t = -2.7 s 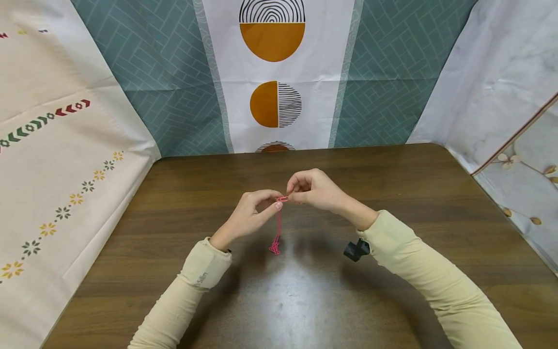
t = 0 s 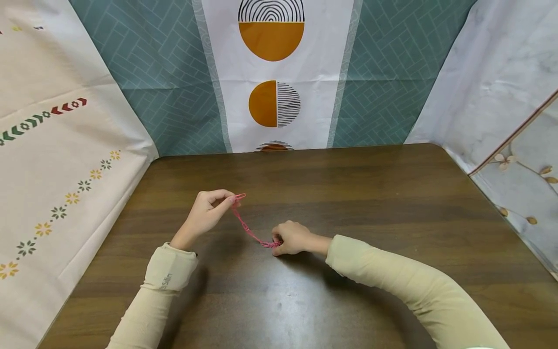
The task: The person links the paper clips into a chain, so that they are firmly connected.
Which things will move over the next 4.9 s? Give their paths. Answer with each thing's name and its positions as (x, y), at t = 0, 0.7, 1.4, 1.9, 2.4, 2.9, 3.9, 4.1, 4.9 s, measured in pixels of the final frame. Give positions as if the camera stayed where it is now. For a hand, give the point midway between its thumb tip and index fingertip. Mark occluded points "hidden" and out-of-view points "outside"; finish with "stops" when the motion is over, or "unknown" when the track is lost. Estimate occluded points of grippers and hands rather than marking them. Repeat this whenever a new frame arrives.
pink paper clip chain: (249, 231) (259, 232) (273, 222) (275, 218) (281, 224) (283, 220) (283, 221) (285, 219) (287, 227)
left hand: (234, 202) (230, 204) (243, 202) (245, 201) (239, 198) (239, 197) (242, 200) (245, 200) (251, 201)
right hand: (274, 251) (290, 235) (301, 205) (306, 203) (314, 215) (325, 221) (321, 215) stops

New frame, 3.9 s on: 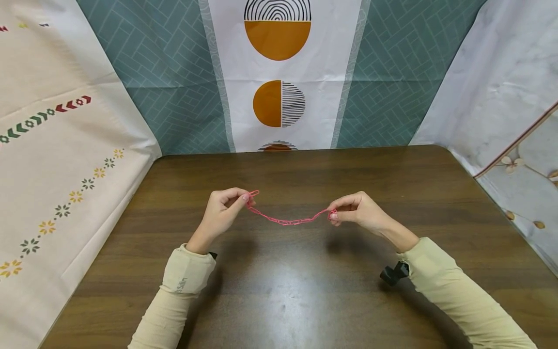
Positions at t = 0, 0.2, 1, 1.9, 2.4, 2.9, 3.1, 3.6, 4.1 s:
pink paper clip chain: (289, 222) (290, 220) (292, 228) (297, 231) stops
left hand: (248, 200) (250, 201) (256, 202) (274, 208) (287, 208) (286, 206) (287, 206) (291, 206) (292, 206)
right hand: (327, 217) (326, 215) (325, 217) (316, 201) (310, 204) (309, 199) stops

